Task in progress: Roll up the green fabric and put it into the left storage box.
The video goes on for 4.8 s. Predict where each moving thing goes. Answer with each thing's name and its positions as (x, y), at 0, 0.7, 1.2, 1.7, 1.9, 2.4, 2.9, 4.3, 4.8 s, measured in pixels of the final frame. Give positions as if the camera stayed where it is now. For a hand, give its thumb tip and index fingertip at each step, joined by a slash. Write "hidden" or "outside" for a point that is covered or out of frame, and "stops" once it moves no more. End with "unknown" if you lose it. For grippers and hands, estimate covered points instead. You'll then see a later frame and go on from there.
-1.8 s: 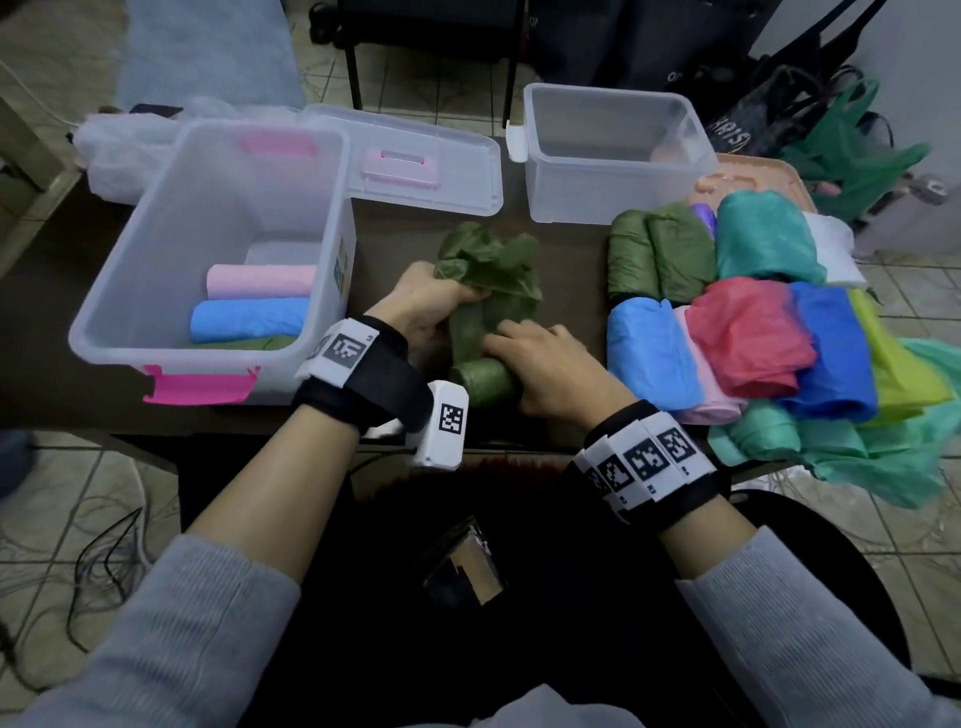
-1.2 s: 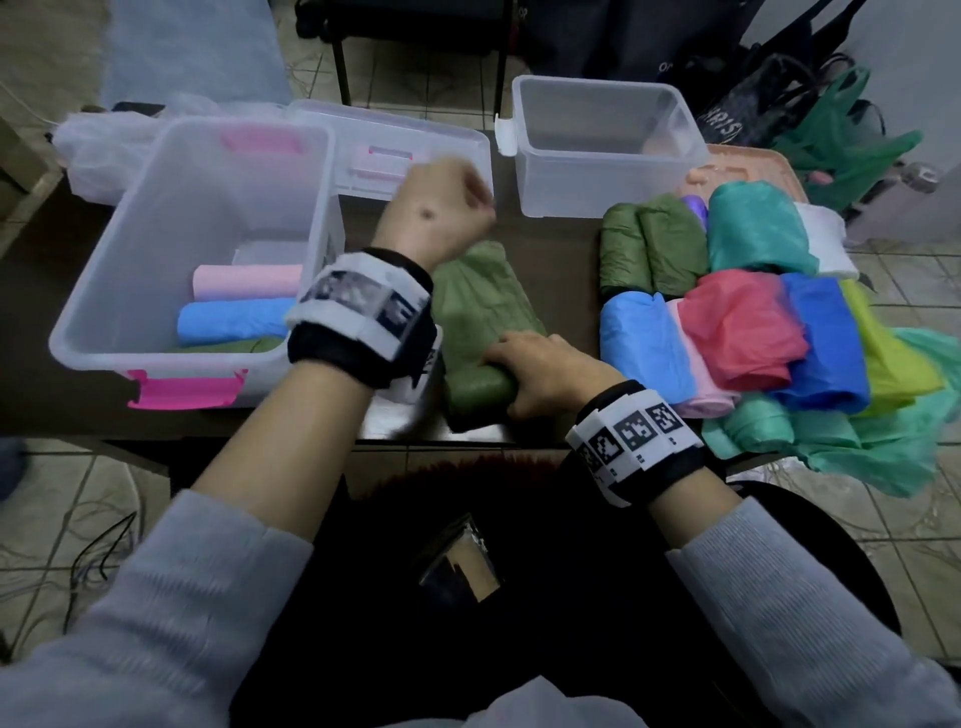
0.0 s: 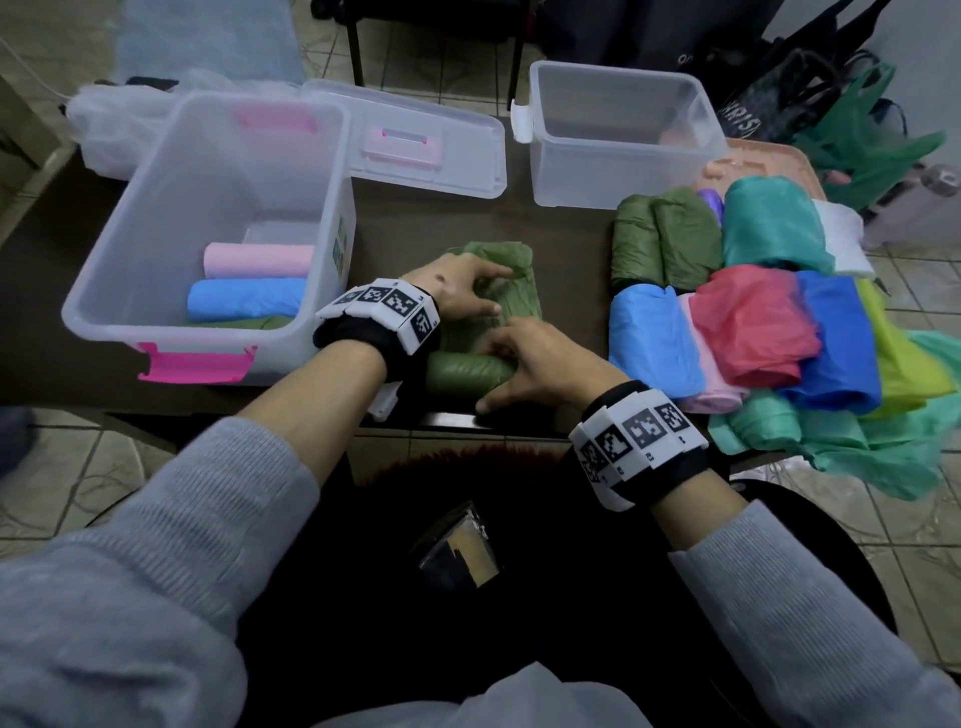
olive green fabric: (486, 326) (485, 298) (490, 292) (488, 302) (488, 303) (491, 317) (484, 332) (189, 106) (194, 154)
large clear storage box with pink latches: (222, 240) (222, 240) (222, 240) (222, 240) (222, 240) (222, 240) (222, 240) (250, 255) (244, 229)
left hand: (501, 307)/(510, 264) (476, 309)/(470, 325) (471, 274)/(464, 279) (478, 332)/(484, 300) (479, 316)/(482, 291) (476, 335)/(482, 300) (479, 343)/(488, 309) (100, 242)/(124, 259) (67, 279)/(92, 278)
right hand: (473, 408)/(475, 358) (492, 319)/(511, 339) (498, 347)/(492, 296) (487, 357)/(494, 308) (497, 347)/(499, 300) (489, 341)/(493, 326) (464, 377)/(480, 324) (215, 128)/(245, 102) (237, 169)/(229, 126)

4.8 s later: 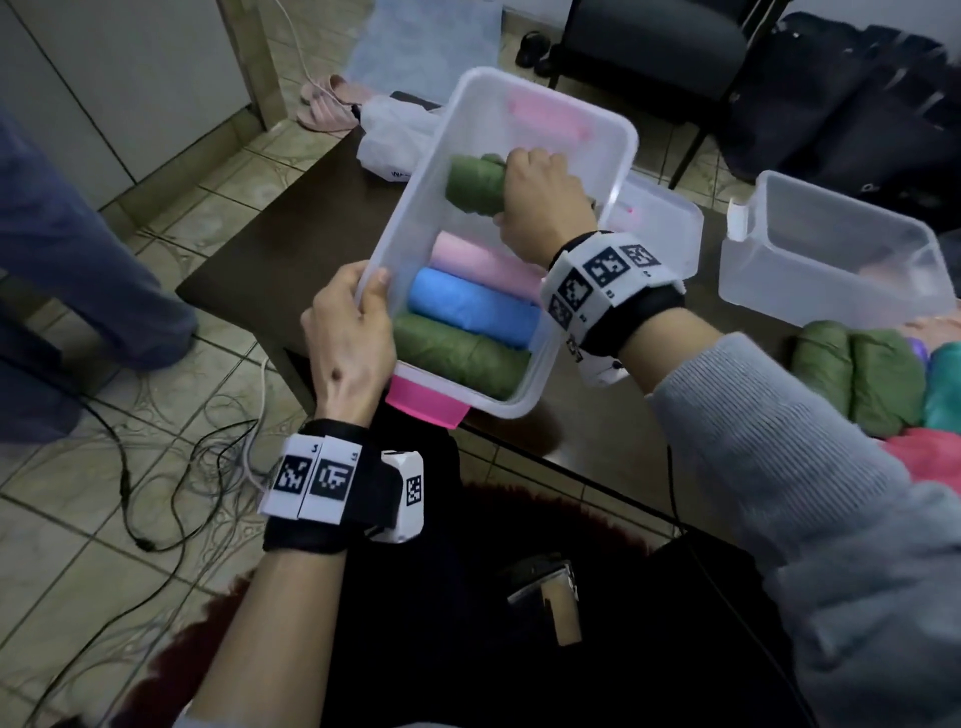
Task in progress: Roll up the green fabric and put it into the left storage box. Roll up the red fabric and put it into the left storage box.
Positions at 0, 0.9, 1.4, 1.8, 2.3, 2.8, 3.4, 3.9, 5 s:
olive green fabric: (488, 185) (510, 216) (533, 262) stops
red fabric: (927, 453) (927, 453) (927, 453) (927, 453) (927, 453) (927, 453) (937, 463) (929, 458) (698, 405)
large clear storage box with pink latches: (493, 252) (528, 253) (519, 251) (511, 265) (506, 268) (483, 254) stops
left hand: (376, 260)/(380, 260) (416, 251)/(414, 249) (427, 232)/(428, 232) (425, 226)/(420, 228) (429, 229)/(419, 233) (671, 183)/(663, 141) (731, 446)/(706, 397) (719, 455)/(701, 400) (684, 447)/(663, 374)
right hand: (507, 203)/(512, 167) (486, 227)/(524, 186) (631, 202)/(646, 148) (604, 241)/(589, 265) (608, 236)/(597, 264) (679, 282)/(682, 275) (939, 459)/outside (928, 457)/outside (745, 334)/(727, 384)

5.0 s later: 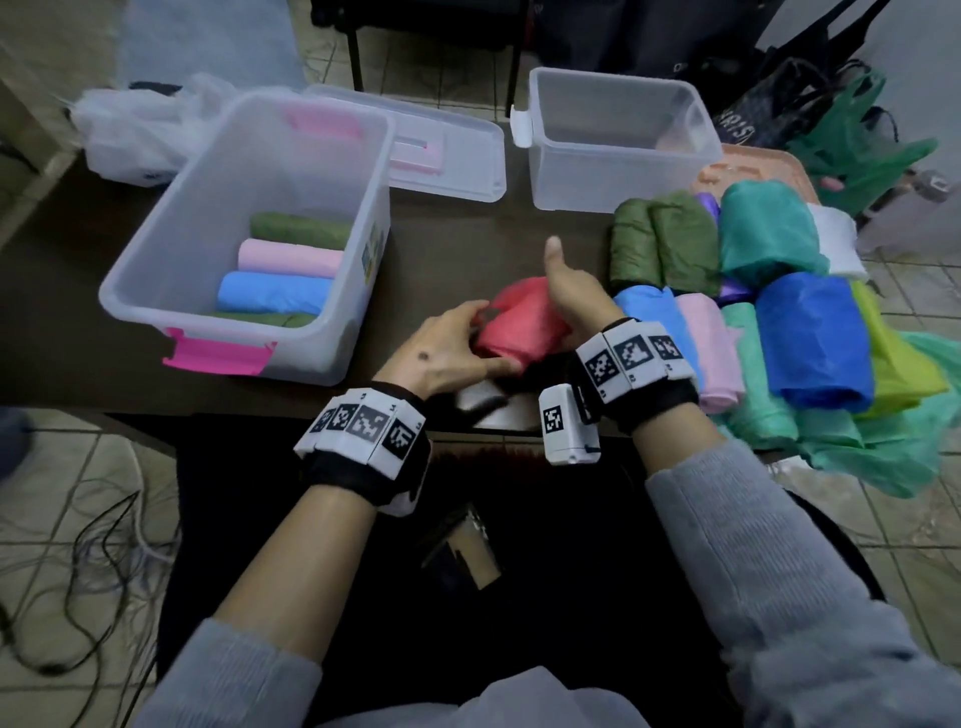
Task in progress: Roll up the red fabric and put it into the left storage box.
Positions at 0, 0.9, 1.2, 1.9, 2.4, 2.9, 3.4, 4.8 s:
red fabric: (524, 318) (499, 319) (497, 326) (495, 329) (490, 330) (491, 321) (489, 304) (493, 301)
left hand: (517, 363)/(487, 299) (507, 193)/(507, 179) (504, 313)/(512, 282) (517, 322)/(520, 275) (502, 303)/(505, 236) (474, 301)/(492, 307) (492, 329)/(484, 318) (480, 285)/(477, 279)
right hand: (542, 236)/(557, 288) (519, 383)/(495, 328) (517, 397)/(490, 330) (497, 394)/(479, 353) (490, 400)/(474, 355) (491, 377)/(486, 328) (489, 333)/(493, 313) (497, 322)/(501, 291)

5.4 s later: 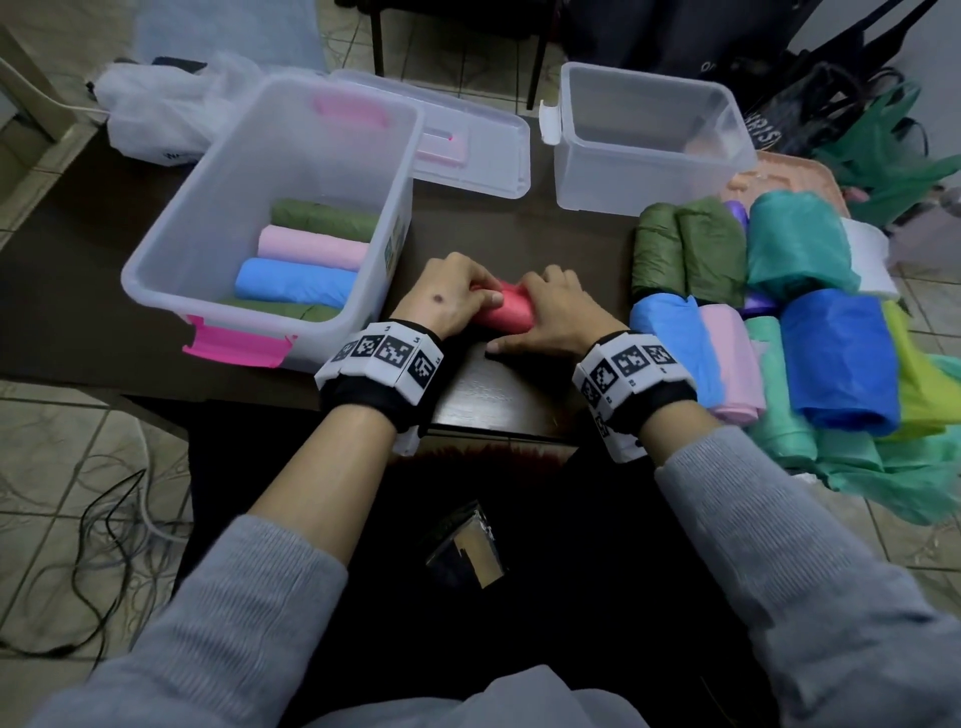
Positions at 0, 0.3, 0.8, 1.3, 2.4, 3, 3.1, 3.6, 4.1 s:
red fabric: (508, 306) (509, 315) (509, 246) (366, 109) (330, 141) (322, 186) stops
large clear storage box with pink latches: (282, 224) (282, 224) (282, 224) (289, 237) (315, 209) (293, 217) (294, 219) (283, 234) (271, 232)
left hand: (499, 295)/(500, 284) (501, 298)/(510, 288) (365, 105)/(373, 79) (148, 207)/(187, 278) (148, 235)/(176, 244) (132, 236)/(153, 238) (136, 228)/(155, 233) (134, 227)/(149, 240) (287, 135)/(264, 104)
right hand: (485, 348)/(519, 291) (502, 340)/(521, 294) (497, 236)/(492, 260) (355, 89)/(353, 108) (355, 132)/(358, 130) (385, 150)/(398, 85) (389, 177)/(403, 163) (373, 179)/(359, 186) (480, 242)/(474, 227)

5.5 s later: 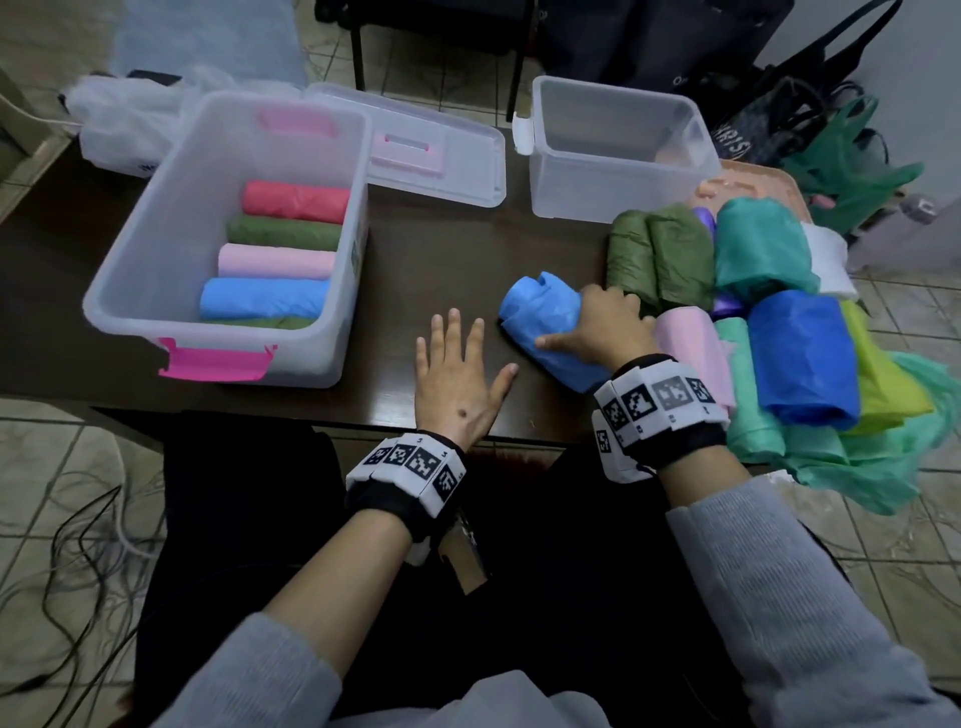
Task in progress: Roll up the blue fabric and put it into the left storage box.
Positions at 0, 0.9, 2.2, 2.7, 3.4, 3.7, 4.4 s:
light blue fabric: (550, 327) (492, 264) (509, 302) (511, 304) (520, 292) (525, 298) (527, 305)
left hand: (512, 361)/(475, 312) (442, 197)/(438, 209) (519, 330)/(534, 289) (518, 314)/(529, 273) (508, 330)/(510, 327) (516, 330)/(511, 333) (513, 295)/(481, 307)
right hand: (532, 337)/(582, 304) (561, 325)/(515, 287) (505, 405)/(496, 363) (494, 403)/(502, 330) (524, 313)/(530, 307) (538, 380)/(536, 358) (519, 353)/(531, 322)

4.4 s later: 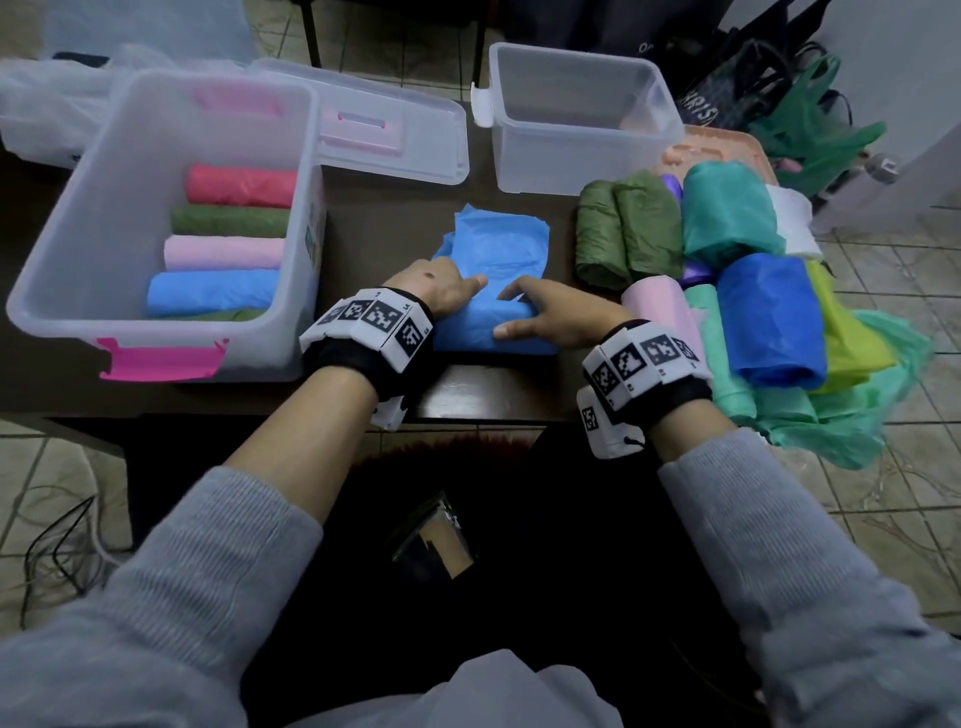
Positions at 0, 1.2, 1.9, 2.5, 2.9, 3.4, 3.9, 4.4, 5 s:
light blue fabric: (494, 282) (501, 285) (507, 315) (504, 308) (502, 298) (500, 319) (492, 323) (489, 318) (185, 119)
left hand: (480, 273)/(450, 288) (490, 340)/(486, 298) (498, 331)/(501, 305) (498, 316)/(496, 305) (500, 306)/(499, 272) (490, 330)/(498, 293) (488, 332)/(500, 297) (493, 270)/(489, 222) outside
right hand: (490, 332)/(502, 300) (516, 335)/(502, 286) (519, 341)/(513, 312) (508, 349)/(515, 297) (506, 315)/(507, 279) (492, 367)/(507, 281) (473, 358)/(507, 316) (480, 322)/(505, 312) (174, 120)/(224, 137)

